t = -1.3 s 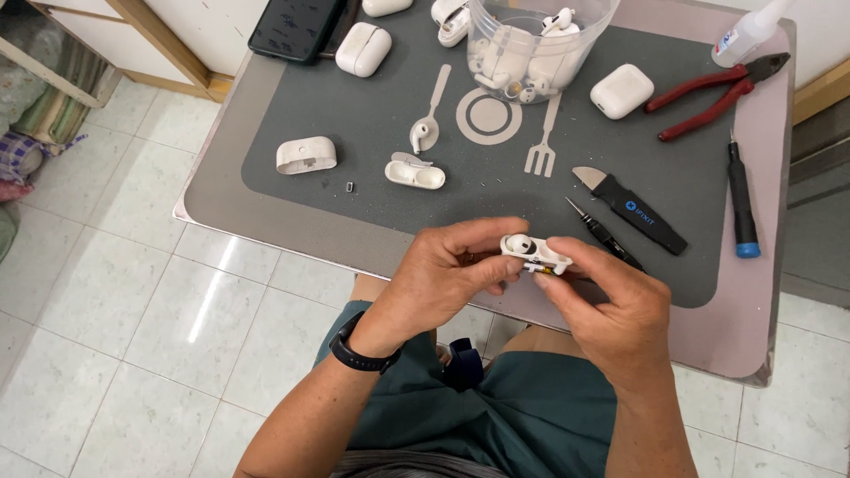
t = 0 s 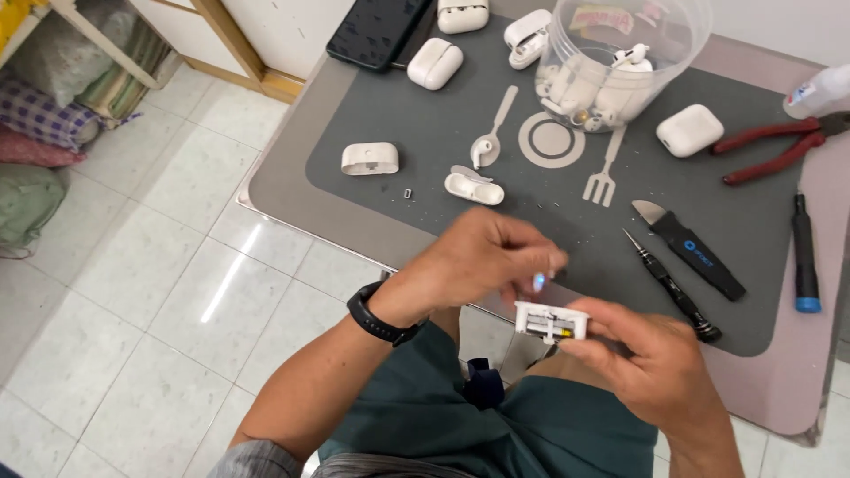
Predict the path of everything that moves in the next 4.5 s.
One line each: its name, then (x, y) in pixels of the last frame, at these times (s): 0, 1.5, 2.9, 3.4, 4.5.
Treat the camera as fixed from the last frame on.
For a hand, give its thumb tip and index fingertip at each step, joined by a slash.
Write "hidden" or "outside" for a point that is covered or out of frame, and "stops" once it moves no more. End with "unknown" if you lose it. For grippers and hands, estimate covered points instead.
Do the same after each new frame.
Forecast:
white earbud case insert with green circuit board: (551, 321) (563, 286) (581, 286) stops
white earbud: (539, 281) (477, 213) stops
black precision screwdriver with silver rings: (672, 287) (672, 287) (754, 274) (747, 302) (709, 232)
left hand: (561, 256)/(560, 273) (548, 301)/(576, 259) (535, 200)/(521, 215) (552, 194)/(542, 210) (597, 160)/(611, 135)
right hand: (570, 342)/(571, 309) (682, 326)/(709, 322) (717, 249)/(724, 259) (726, 295)/(782, 252) (729, 224)/(780, 208)

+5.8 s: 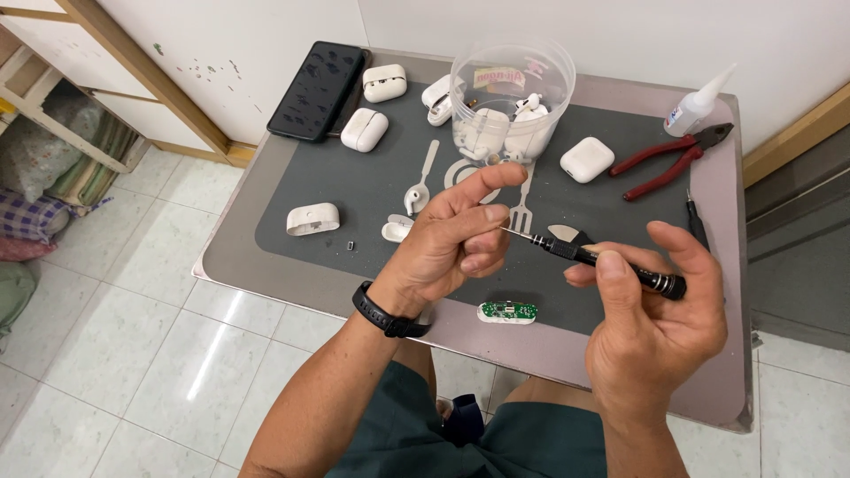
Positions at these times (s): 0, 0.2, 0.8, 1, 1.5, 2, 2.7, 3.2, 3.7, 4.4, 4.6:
black precision screwdriver with silver rings: (598, 260) (597, 261) (596, 267) (600, 268) (599, 268) (605, 261) (591, 315) (588, 314) (579, 313) (560, 296) (562, 297)
left hand: (502, 212)/(524, 177) (503, 214)/(526, 176) (506, 208)/(525, 176) (502, 207)/(522, 170) (509, 211)/(525, 165) (506, 202)/(530, 174) (504, 316)/(509, 304) (506, 314)/(511, 301) (504, 315)/(509, 302) (496, 319)/(506, 300) (496, 320)/(504, 299)
right hand: (612, 254)/(652, 229) (611, 255)/(651, 230) (606, 261)/(644, 244) (612, 261)/(656, 244) (610, 262)/(649, 242) (615, 252)/(653, 230) (591, 302)/(588, 269) (582, 305)/(575, 268) (566, 307)/(558, 273) (544, 308)/(529, 254) (530, 300)/(533, 264)

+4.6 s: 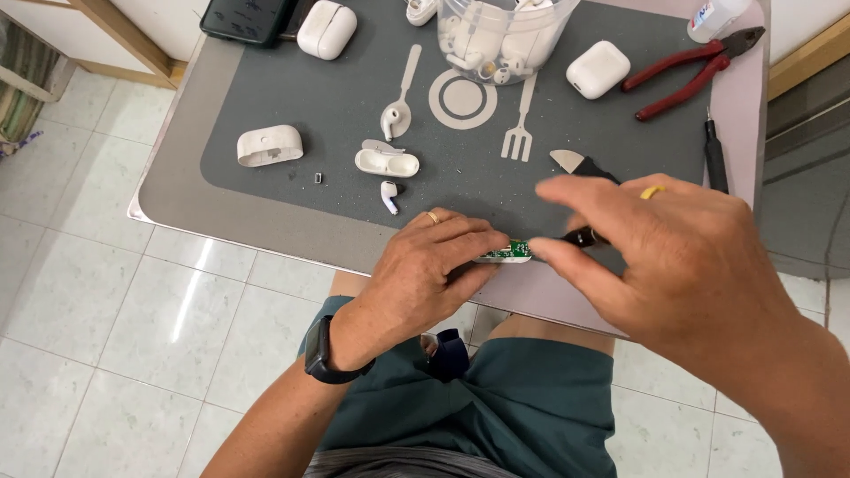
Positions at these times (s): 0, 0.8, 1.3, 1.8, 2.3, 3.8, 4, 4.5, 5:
black precision screwdriver with silver rings: (582, 238) (579, 244) (580, 241) (583, 240) (585, 237) (587, 166) (540, 155) (525, 156) (604, 276)
left hand: (497, 264)/(506, 240) (495, 260)/(506, 239) (504, 266)/(505, 237) (508, 264)/(495, 243) (493, 269)/(487, 244) stops
right hand: (542, 241)/(549, 199) (547, 257)/(545, 201) (540, 247)/(546, 191) (539, 245)/(550, 185) (544, 237)/(556, 188) (561, 151)/(586, 113) (526, 144)/(544, 110) (511, 146)/(527, 110) (611, 270)/(641, 241)

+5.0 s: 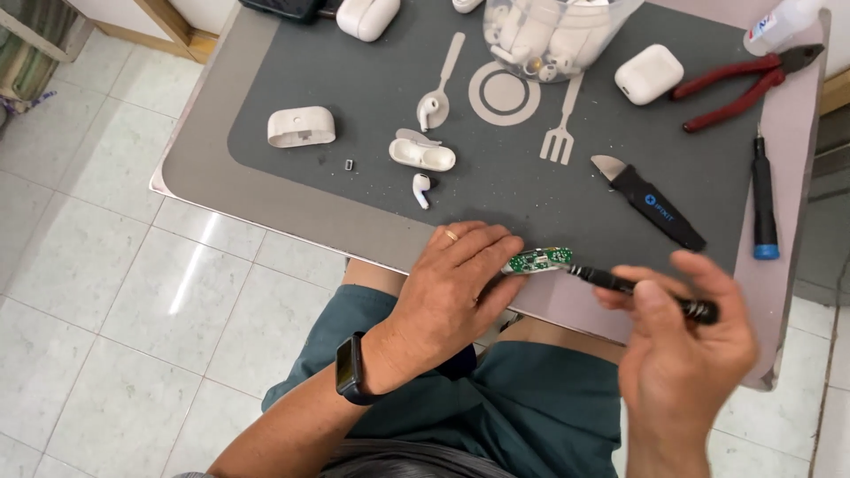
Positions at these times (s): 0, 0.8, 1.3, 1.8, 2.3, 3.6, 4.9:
black precision screwdriver with silver rings: (635, 288) (617, 297) (617, 294) (613, 274) (616, 277) (628, 258) (594, 287)
left hand: (522, 271)/(519, 242) (518, 278)/(515, 253) (521, 275)/(515, 253) (530, 249)/(526, 235) (524, 235)/(525, 236) (521, 240)/(518, 231) (517, 275)/(509, 247)
right hand: (643, 284)/(677, 256) (620, 292)/(654, 259) (631, 290)/(663, 261) (632, 272)/(657, 240) (633, 276)/(667, 244) (617, 243)/(659, 201) (580, 274)/(590, 232)

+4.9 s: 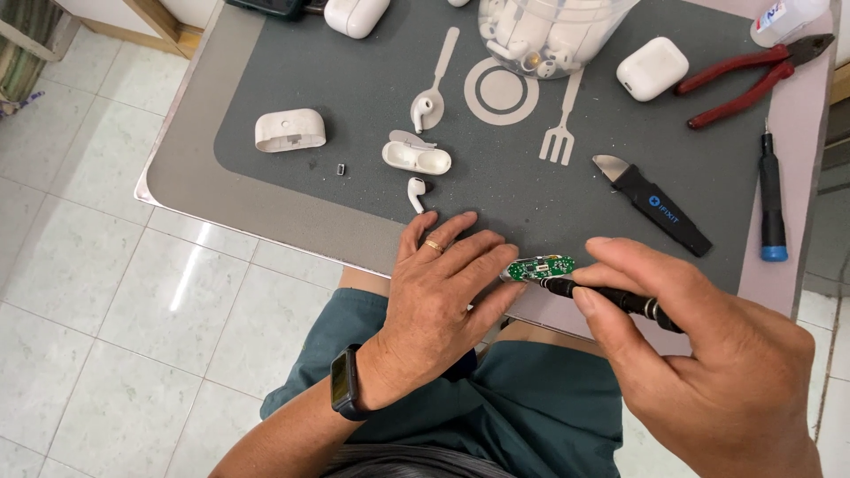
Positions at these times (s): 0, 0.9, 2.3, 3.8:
black precision screwdriver with silver rings: (604, 297) (570, 276) hidden (627, 187)
right hand: (588, 283)/(599, 240) (534, 303)/(546, 233) (549, 290)/(519, 286) (670, 206)/(649, 201)

